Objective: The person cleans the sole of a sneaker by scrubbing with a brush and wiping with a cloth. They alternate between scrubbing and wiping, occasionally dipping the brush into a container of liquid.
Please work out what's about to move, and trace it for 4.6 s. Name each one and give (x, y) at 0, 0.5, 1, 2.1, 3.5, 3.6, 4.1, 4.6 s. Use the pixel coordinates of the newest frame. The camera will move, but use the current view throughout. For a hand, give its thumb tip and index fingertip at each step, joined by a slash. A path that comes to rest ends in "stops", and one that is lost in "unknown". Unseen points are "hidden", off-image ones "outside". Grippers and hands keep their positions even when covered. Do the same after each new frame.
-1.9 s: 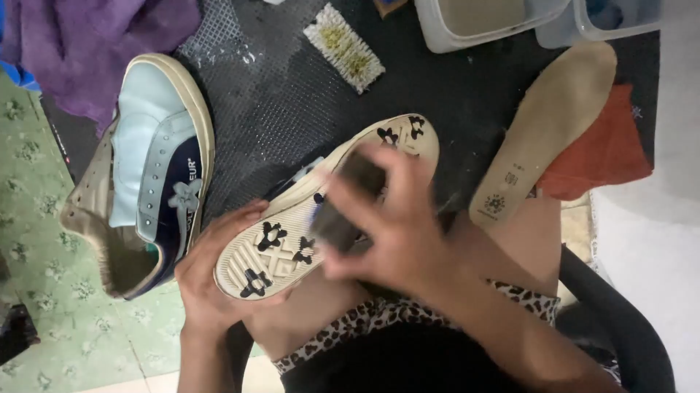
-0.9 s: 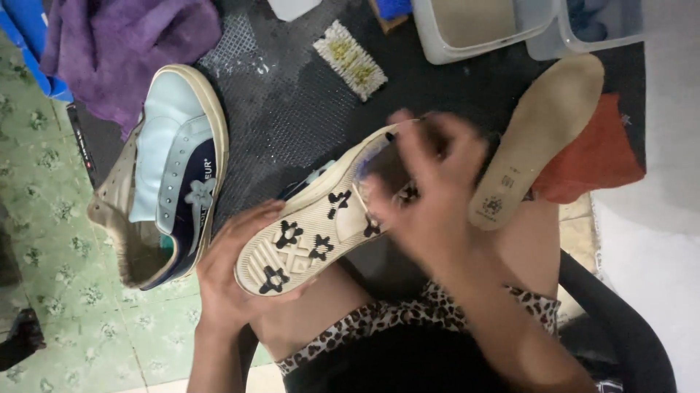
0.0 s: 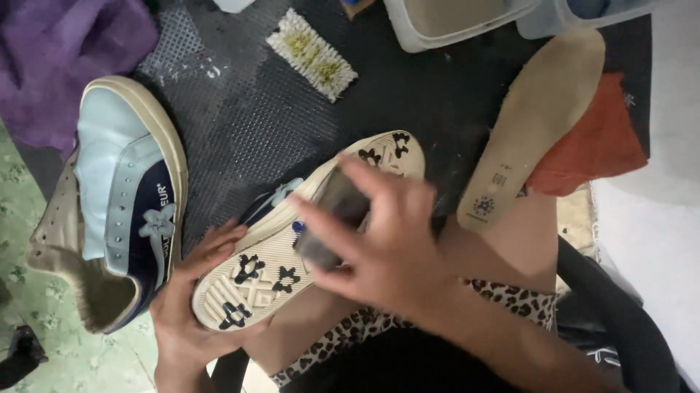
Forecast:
dark brush with blue bristles: (331, 218) (406, 144) (358, 195) (333, 231) (332, 233) (331, 228) (318, 235) (347, 199)
left hand: (273, 315)/(227, 252) (283, 317)/(232, 254) (283, 316)/(231, 254) (281, 318)/(234, 255) (311, 267)/(266, 178) (315, 269)/(250, 165) (316, 268)/(241, 160) (287, 318)/(206, 226)
right hand: (304, 253)/(296, 199) (364, 165)/(380, 112) (324, 246)/(318, 192) (313, 274)/(298, 241) (303, 257)/(299, 240) (303, 262)/(298, 244) (265, 286)/(299, 252) (331, 229)/(327, 156)

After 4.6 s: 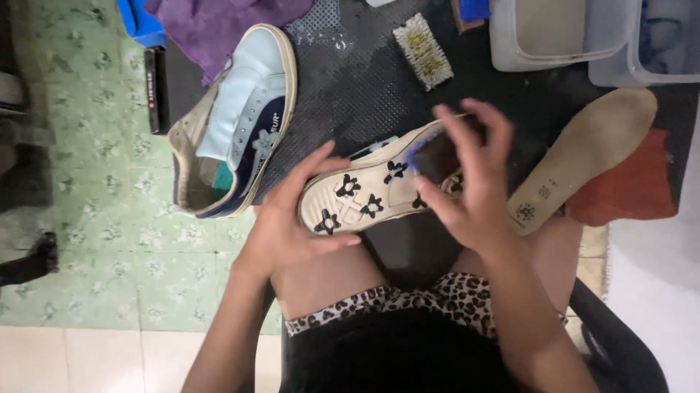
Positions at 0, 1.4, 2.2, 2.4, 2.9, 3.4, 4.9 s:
blue sneaker with cream flower-patterned sole: (388, 180) (394, 190) (400, 179) (392, 189) (408, 187) (414, 220) (412, 213)
dark brush with blue bristles: (441, 155) (441, 170) (454, 159) (442, 158) (500, 161) (696, 239) (567, 224)
left hand: (361, 239)/(330, 143) (362, 254)/(346, 184) (377, 237)/(344, 163) (358, 236)/(335, 172) (376, 248)/(344, 178) (359, 351)/(275, 251) (355, 355)/(272, 270)
right hand: (416, 179)/(439, 115) (406, 175)/(421, 188) (428, 169)/(434, 146) (419, 173)/(423, 148) (464, 177)/(506, 126) (621, 300)/outside (468, 267)/(571, 194)

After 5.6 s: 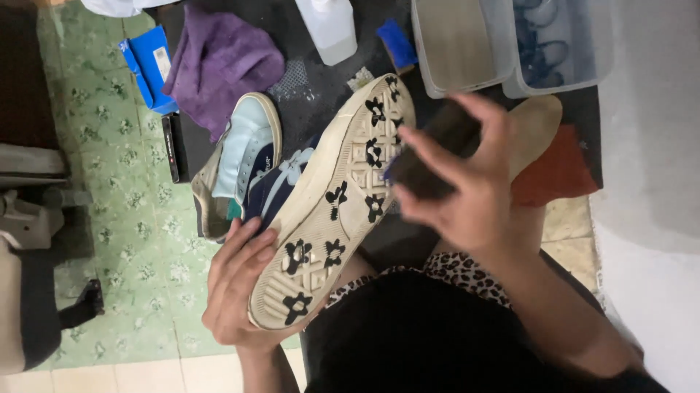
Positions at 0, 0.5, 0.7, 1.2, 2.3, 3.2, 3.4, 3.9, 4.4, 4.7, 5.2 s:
blue sneaker with cream flower-patterned sole: (334, 207) (358, 164) (359, 161) (358, 157) (362, 174) (364, 193) (365, 176) (362, 175) (361, 175) (364, 174) (328, 205)
dark brush with blue bristles: (434, 151) (420, 166) (420, 177) (436, 160) (419, 176) (423, 158) (389, 190) (389, 189) (387, 188) (393, 185) (521, 115)
left hand: (322, 295)/(269, 251) (347, 219)/(306, 172) (347, 211)/(313, 162) (360, 198)/(352, 126) (380, 188)/(347, 135) (371, 212)/(355, 166) (370, 213)/(355, 168) (384, 214)/(354, 167) (370, 209)/(356, 176) (394, 229)/(357, 175) (364, 231)/(311, 176)
right hand: (392, 181)/(410, 133) (406, 185)/(416, 143) (404, 191)/(417, 152) (415, 174)/(436, 136) (380, 214)/(388, 178) (383, 201)/(420, 135) (362, 220)/(371, 188) (354, 230)/(359, 187) (340, 233)/(361, 183) (359, 202)/(370, 183) (534, 129)/(552, 78)

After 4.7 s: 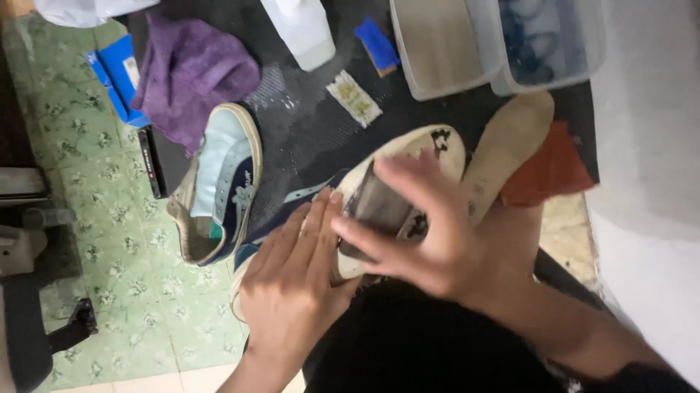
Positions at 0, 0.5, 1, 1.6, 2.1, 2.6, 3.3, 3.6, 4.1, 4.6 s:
blue sneaker with cream flower-patterned sole: (345, 199) (312, 227) (283, 239) (304, 236) (302, 229) (342, 201) (346, 204) (347, 200) (341, 169) (329, 173)
dark brush with blue bristles: (375, 213) (513, 128) (363, 153) (321, 112) (312, 108) stops
brush with white and yellow bristles: (353, 98) (353, 98) (353, 98) (351, 101) (350, 103) (411, 150) (361, 179) (369, 175) (421, 122) (426, 126)
left hand: (380, 258)/(338, 199) (352, 251)/(292, 198) (309, 276)/(257, 231) (329, 270)/(278, 220) (331, 264)/(271, 214) (350, 234)/(329, 181) (348, 220)/(333, 176) (341, 225)/(333, 176) (335, 200)/(335, 148) (333, 221)/(303, 159)
right hand: (343, 225)/(351, 211) (528, 139)/(545, 82) (349, 183)/(367, 145) (326, 148)/(326, 106) (360, 127)/(365, 81) (421, 156)/(418, 122) (379, 192)/(346, 180) (377, 193)/(355, 172) (430, 118)/(431, 106) (562, 162)/(610, 153)

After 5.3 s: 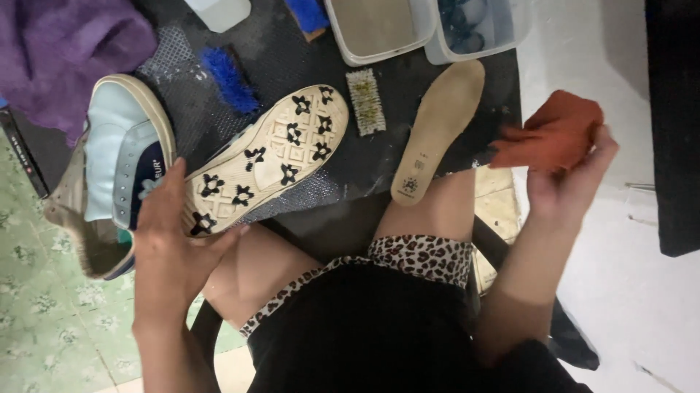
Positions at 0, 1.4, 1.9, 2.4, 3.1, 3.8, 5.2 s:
orange cloth: (552, 133) (235, 182) (277, 188) (325, 239) (310, 112) (186, 190) (298, 111)
left hand: (243, 229)/(180, 163) (231, 212)/(110, 158) (202, 238)/(116, 166) (303, 246)/(309, 261) (246, 234)/(165, 171) (215, 199)/(157, 176) (249, 220)/(188, 178)
right hand: (597, 125)/(571, 108) (201, 250)/(182, 219) (301, 160)/(272, 166) (342, 237)/(355, 163) (313, 125)/(316, 97) (181, 229)/(164, 213) (303, 144)/(293, 120)

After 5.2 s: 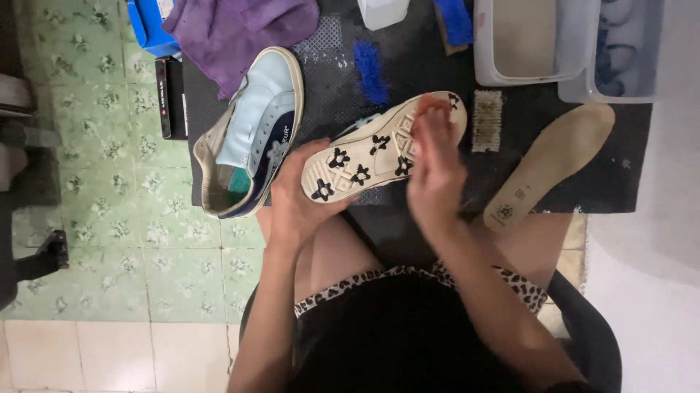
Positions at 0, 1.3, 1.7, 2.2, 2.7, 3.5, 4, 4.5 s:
orange cloth: (430, 112) (387, 210) (426, 213) (442, 205) (460, 198) (474, 240) (502, 244) (496, 260)
left hand: (359, 199)/(325, 146) (394, 214)/(375, 229) (390, 214)/(396, 188) (415, 197)/(415, 177) (454, 232)/(440, 187) (452, 231)/(482, 202) (481, 257)/(487, 244) (477, 252)/(487, 244)
right hand: (422, 143)/(423, 119) (395, 240)/(403, 207) (453, 207)/(452, 226) (459, 219)/(479, 197) (461, 227)/(460, 216) (494, 236)/(474, 231) (537, 231)/(514, 222) (510, 275)/(502, 268)

